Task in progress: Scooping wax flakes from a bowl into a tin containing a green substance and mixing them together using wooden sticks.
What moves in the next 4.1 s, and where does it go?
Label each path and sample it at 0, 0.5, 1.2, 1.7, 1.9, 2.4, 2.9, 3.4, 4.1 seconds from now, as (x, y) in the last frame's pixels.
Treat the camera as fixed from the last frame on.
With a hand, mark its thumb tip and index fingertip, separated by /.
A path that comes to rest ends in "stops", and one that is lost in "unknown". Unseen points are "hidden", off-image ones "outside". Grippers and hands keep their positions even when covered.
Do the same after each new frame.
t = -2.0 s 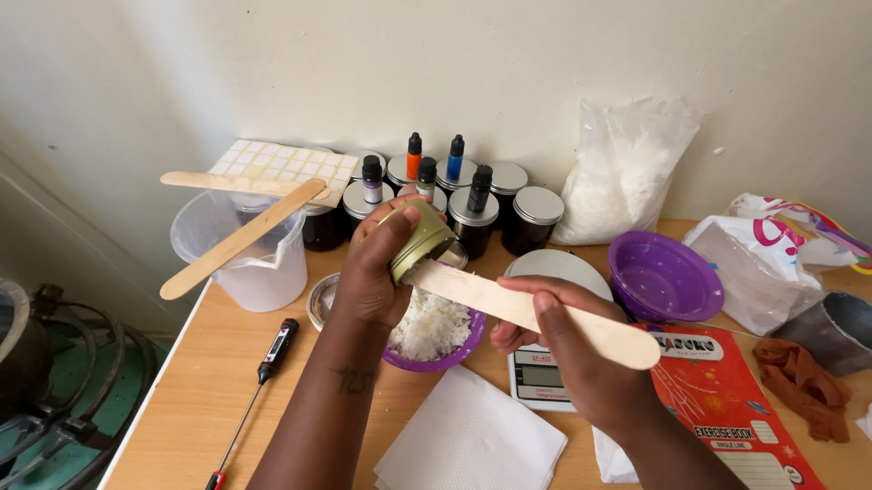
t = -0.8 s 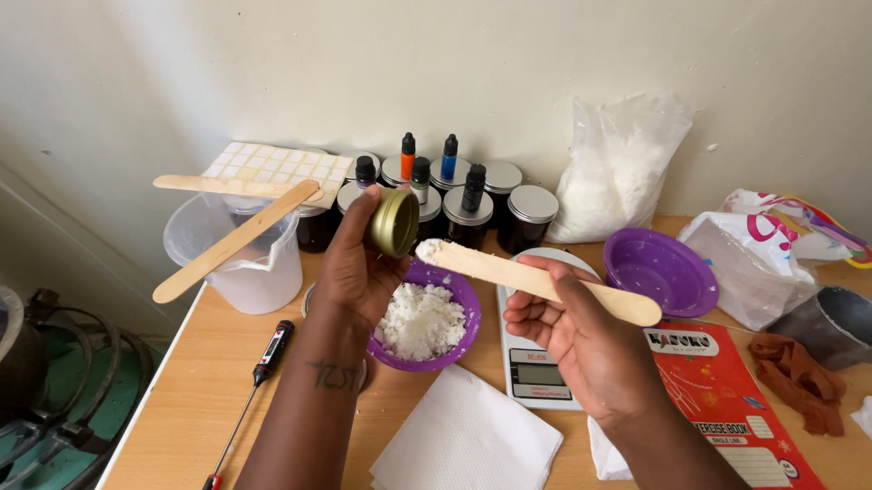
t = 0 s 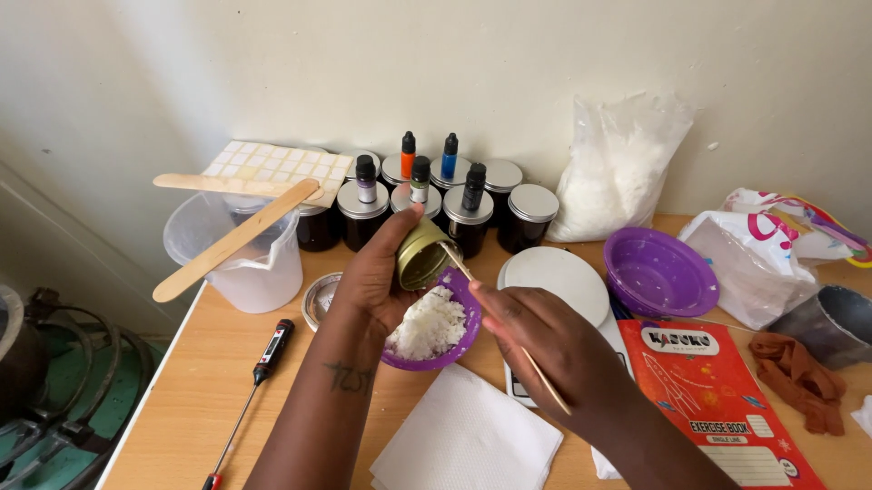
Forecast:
small round gold tin: (422, 256) (430, 250) (408, 240) (417, 253) (417, 246) (422, 239) (414, 232) stops
wide pale wooden stick: (504, 325) (517, 298) (523, 293) (489, 327) (504, 307) (534, 281) (521, 278) (508, 279) (508, 292)
left hand: (422, 206)/(425, 223) (421, 211)/(436, 211) (391, 194)/(403, 189) (407, 205)/(406, 218) (406, 205)/(397, 221) (415, 214)/(393, 207) (394, 196)/(401, 187) (392, 189)/(399, 185) (376, 186)/(404, 190)
right hand: (489, 329)/(470, 284) (529, 289)/(493, 273) (539, 288)/(507, 264) (487, 322)/(463, 297) (515, 297)/(480, 280) (541, 273)/(513, 253) (515, 274)/(507, 253) (506, 278)/(491, 254) (492, 298)/(495, 280)

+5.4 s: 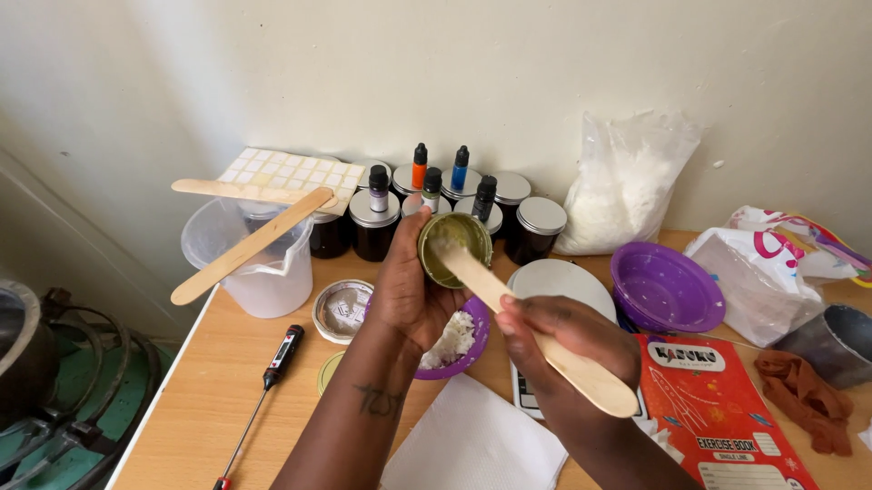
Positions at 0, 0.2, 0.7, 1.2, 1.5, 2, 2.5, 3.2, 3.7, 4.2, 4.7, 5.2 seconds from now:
small round gold tin: (455, 249) (458, 251) (453, 249) (467, 250) (483, 254) (456, 244) (479, 251) (441, 246) (446, 247) (454, 256) (468, 265) (476, 282)
wide pale wooden stick: (531, 325) (524, 314) (527, 341) (499, 348) (517, 355) (554, 340) (499, 365) (560, 310) (542, 303) (561, 302) (585, 306) (571, 337)
left hand: (426, 207)/(460, 220) (431, 208)/(466, 224) (427, 207)/(426, 208) (437, 205)/(449, 230) (459, 224)/(479, 215) (417, 214)/(443, 202) (443, 227)/(475, 211) (416, 213)/(442, 216) (426, 217)/(458, 224) (433, 217)/(462, 230) (446, 217)/(491, 233) (472, 234)/(506, 254)
right hand: (507, 321)/(510, 300) (500, 316)/(507, 291) (503, 325)/(498, 340) (467, 338)/(477, 297) (492, 324)/(496, 282) (538, 328)/(525, 267) (475, 344)/(476, 290) (548, 303)/(536, 273) (531, 306)/(521, 259) (548, 292)/(535, 256) (575, 289)/(556, 261) (539, 330)/(514, 302)

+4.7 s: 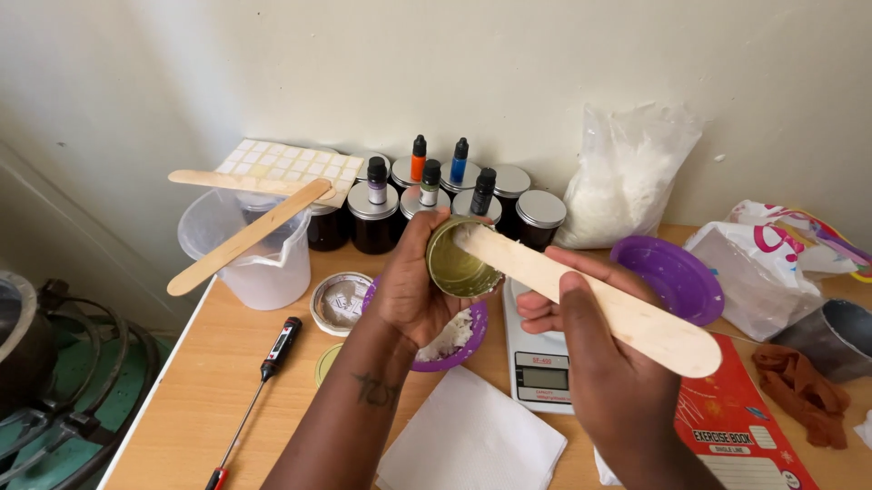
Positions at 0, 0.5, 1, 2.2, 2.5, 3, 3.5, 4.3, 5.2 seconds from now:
small round gold tin: (465, 256) (473, 273) (422, 235) (504, 433) (491, 414) stops
wide pale wooden stick: (582, 297) (567, 327) (520, 295) (550, 241) (539, 253) (539, 261) (534, 265) (527, 286) (526, 285)
wide tan wooden stick: (251, 235) (251, 235) (251, 235) (251, 235) (251, 235) (251, 235) (253, 234) (437, 258) (416, 250)
left hand: (443, 208)/(488, 224) (469, 225)/(504, 245) (397, 191)/(432, 190) (519, 474)/(500, 406) (508, 456)/(454, 374) (252, 347)/(250, 348) (261, 240)/(216, 222) (431, 300)/(436, 303) (403, 281)/(430, 309)
right hand: (572, 279)/(553, 251) (535, 320)/(511, 293) (515, 286)/(490, 262) (584, 251)/(568, 240) (570, 259)/(546, 245) (565, 260)/(535, 249) (551, 258)/(531, 242) (518, 277)/(514, 279) (526, 273)/(498, 257)

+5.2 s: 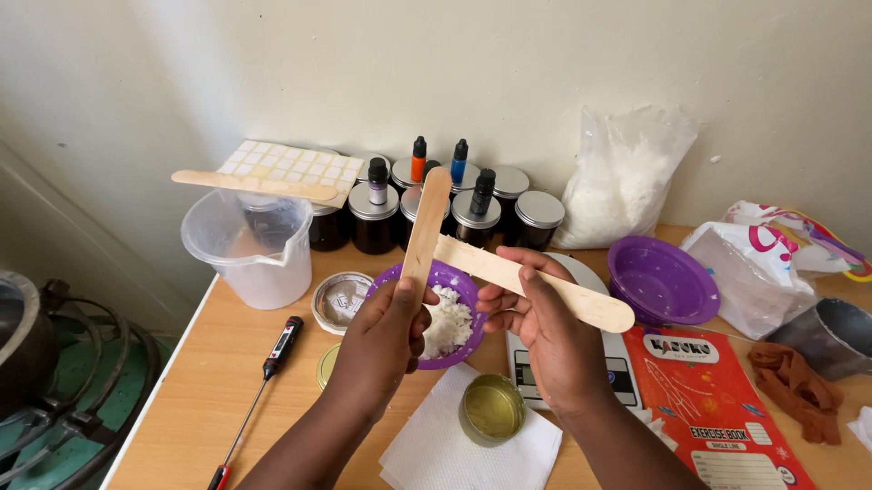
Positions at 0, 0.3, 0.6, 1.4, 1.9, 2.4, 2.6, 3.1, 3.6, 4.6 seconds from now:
wide pale wooden stick: (527, 282) (526, 278) (518, 279) (512, 286) (520, 285) (512, 286) (512, 286) (538, 275) (521, 290) (494, 296)
wide tan wooden stick: (420, 248) (433, 262) (422, 275) (425, 283) (412, 285) (411, 293) (409, 294) (398, 309) (387, 291) (400, 287)
left hand: (406, 278)/(433, 306) (415, 282)/(428, 320) (396, 295)/(410, 283) (400, 309)/(403, 330) (386, 311)/(396, 314) (372, 349)/(394, 320) (372, 350)/(393, 322) (369, 351)/(386, 316) (367, 310)/(377, 308) (372, 320)/(385, 311)
right hand: (527, 270)/(500, 254) (529, 266)/(505, 246) (526, 268)/(497, 252) (511, 278)/(494, 263) (519, 275)/(497, 265) (511, 283)/(491, 271) (511, 282)/(489, 272) (535, 266)/(512, 253) (509, 284)/(494, 275) (476, 306)/(467, 303)

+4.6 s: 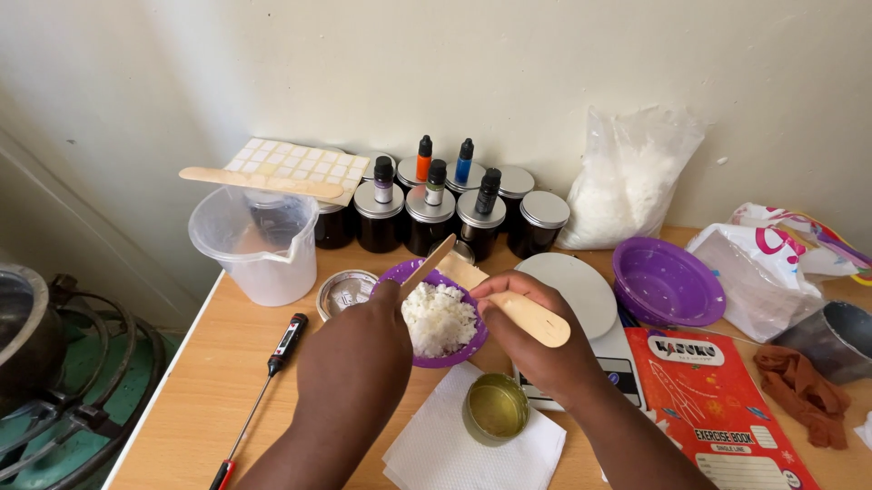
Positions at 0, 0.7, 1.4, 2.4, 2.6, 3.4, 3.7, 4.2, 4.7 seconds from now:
wide pale wooden stick: (500, 295) (510, 287) (520, 285) (524, 291) (525, 291) (526, 295) (532, 294) (551, 278) (529, 287)
wide tan wooden stick: (406, 286) (445, 288) (449, 287) (413, 278) (405, 279) (429, 284) (413, 303) (406, 269) (450, 283)
left hand: (377, 318)/(391, 310) (417, 351)/(427, 296) (410, 363)/(429, 305) (382, 342)/(399, 300) (376, 339)/(393, 291) (404, 348)/(416, 284) (390, 354)/(411, 301) (382, 329)/(394, 302) (417, 356)/(432, 299)
right hand: (482, 305)/(472, 303) (493, 293)/(482, 286) (507, 295)/(499, 288) (510, 297)/(504, 296) (512, 297)/(506, 296) (509, 299)/(497, 297) (513, 300)/(507, 298) (534, 278)/(523, 258) (515, 289)/(505, 283)

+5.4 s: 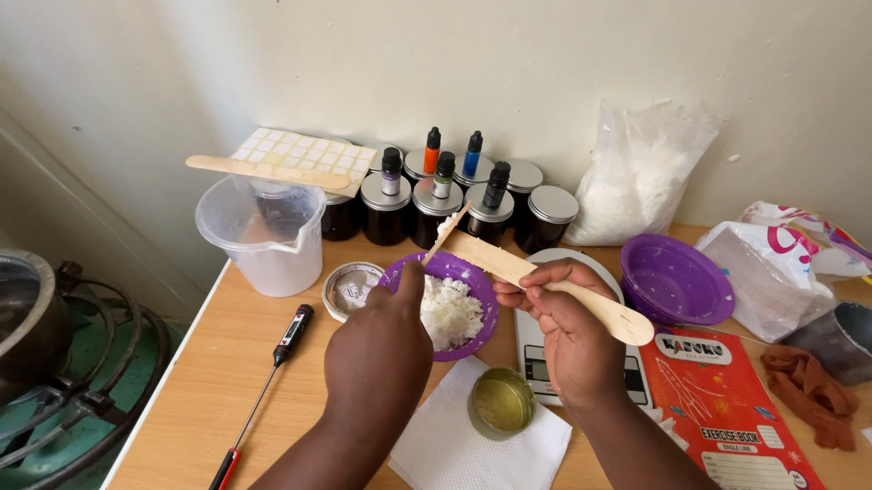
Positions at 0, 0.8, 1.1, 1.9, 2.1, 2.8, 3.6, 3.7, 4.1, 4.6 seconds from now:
wide pale wooden stick: (542, 283) (521, 295) (531, 295) (528, 304) (526, 305) (523, 294) (530, 303) (537, 301) (534, 277) (521, 287)
wide tan wooden stick: (424, 261) (472, 285) (469, 281) (434, 272) (460, 277) (466, 272) (439, 262) (421, 256) (445, 265) (463, 283)
left hand: (392, 330)/(410, 276) (437, 355)/(451, 296) (435, 355)/(450, 295) (408, 343)/(424, 282) (426, 349)/(442, 288) (432, 341)/(443, 293) (406, 334)/(422, 279) (393, 322)/(407, 264) (420, 335)/(428, 275) (430, 351)/(448, 290)
right hand: (533, 291)/(526, 283) (506, 300)/(494, 296) (514, 300)/(503, 293) (511, 309)/(498, 311) (513, 309)/(498, 308) (502, 299)/(494, 295) (511, 308)/(503, 307) (519, 305)/(511, 303) (525, 272)/(516, 269) (533, 264)/(514, 276)

